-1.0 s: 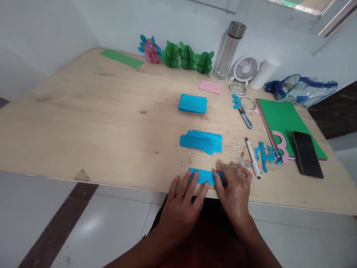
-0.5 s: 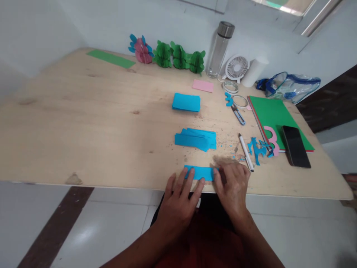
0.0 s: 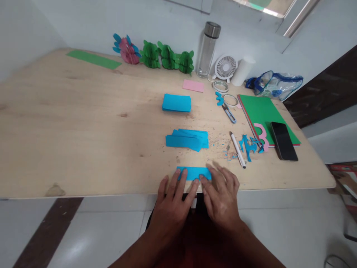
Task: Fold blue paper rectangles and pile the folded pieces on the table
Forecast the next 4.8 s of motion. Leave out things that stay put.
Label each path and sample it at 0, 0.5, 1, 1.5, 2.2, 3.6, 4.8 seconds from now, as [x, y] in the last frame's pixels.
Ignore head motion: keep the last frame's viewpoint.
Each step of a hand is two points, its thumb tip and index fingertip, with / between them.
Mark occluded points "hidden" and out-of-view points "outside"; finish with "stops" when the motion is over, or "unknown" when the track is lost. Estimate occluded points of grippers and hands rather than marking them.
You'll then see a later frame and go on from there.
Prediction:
blue paper rectangle: [194, 173] [195, 173] [195, 173] [195, 174] [195, 174] [186, 150] [186, 143]
left hand: [194, 199]/[197, 182] [193, 198]/[198, 182] [190, 198]/[195, 181] [178, 203]/[182, 181] [177, 200]/[183, 183] [172, 150]/[181, 142] [181, 114]/[182, 108]
right hand: [206, 190]/[200, 178] [211, 194]/[207, 180] [211, 195]/[206, 183] [210, 196]/[206, 184] [219, 193]/[212, 184] [208, 172]/[203, 159] [194, 144]/[193, 136]

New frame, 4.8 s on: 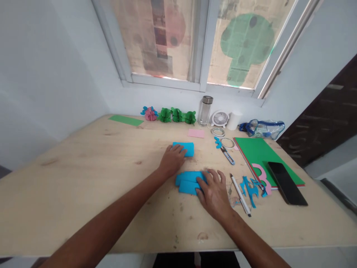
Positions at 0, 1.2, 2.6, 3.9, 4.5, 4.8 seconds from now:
blue paper rectangle: [185, 147] [184, 166] [196, 220] [197, 216] [201, 222] [201, 221]
left hand: [186, 159]/[187, 154] [182, 174]/[184, 171] [195, 260]/[201, 239] [199, 254]/[201, 226] [203, 267]/[204, 235] [199, 262]/[201, 234]
right hand: [197, 188]/[197, 180] [217, 214]/[211, 198] [212, 229]/[214, 238] [212, 220]/[213, 222] [216, 217]/[218, 220] [217, 217]/[217, 218]

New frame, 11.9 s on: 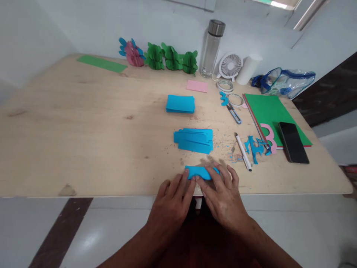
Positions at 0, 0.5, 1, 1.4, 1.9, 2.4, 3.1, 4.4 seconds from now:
blue paper rectangle: [201, 173] [202, 174] [203, 174] [203, 174] [202, 175] [204, 175] [201, 174] [194, 146]
left hand: [188, 194]/[194, 181] [189, 194]/[195, 180] [188, 195]/[195, 180] [191, 196]/[198, 180] [171, 195]/[181, 179] [193, 203]/[196, 181] [193, 200]/[196, 177] [183, 149]/[187, 146]
right hand: [205, 191]/[196, 178] [207, 196]/[201, 181] [223, 196]/[219, 183] [206, 196]/[202, 181] [207, 196]/[203, 183] [216, 197]/[211, 184] [209, 199]/[207, 177] [203, 154]/[203, 148]

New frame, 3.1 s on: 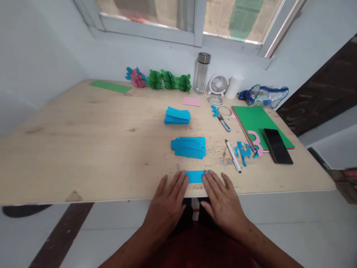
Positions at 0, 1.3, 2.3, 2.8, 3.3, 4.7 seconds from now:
blue paper rectangle: [195, 176] [187, 151] [192, 152] [192, 149] hidden hidden
blue paper rectangle: [178, 113] [178, 113] [205, 113] [203, 114] [194, 139] [191, 182]
left hand: [188, 201]/[190, 179] [178, 154]/[181, 151] [185, 154]/[191, 150] [189, 155]/[192, 145] [185, 161]/[187, 149] [184, 188]/[188, 191]
right hand: [203, 199]/[200, 178] [195, 157]/[195, 152] [207, 122]/[208, 125] [207, 123]/[205, 124] [215, 147]/[205, 143] [205, 192]/[201, 191]

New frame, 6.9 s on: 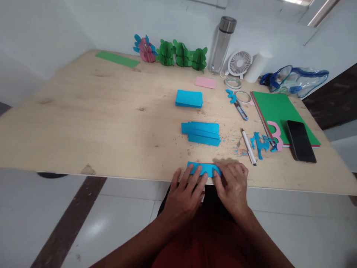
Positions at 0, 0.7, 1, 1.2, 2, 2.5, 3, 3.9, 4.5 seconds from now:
blue paper rectangle: [204, 169] [204, 170] [205, 169] [204, 169] [204, 170] [204, 171] [204, 171] [204, 128] [201, 123]
left hand: [203, 193]/[207, 176] [203, 192]/[207, 176] [202, 192]/[207, 176] [202, 192]/[206, 178] [203, 192]/[207, 177] [181, 189]/[187, 173] [193, 179]/[198, 166] [194, 139]/[205, 131] [196, 128]/[200, 120]
right hand: [217, 172]/[214, 166] [217, 172]/[214, 164] [219, 173]/[218, 162] [214, 182]/[209, 171] [215, 192]/[211, 178] [218, 189]/[211, 179] [216, 181]/[212, 165] [211, 139]/[207, 131] [207, 128]/[206, 122]

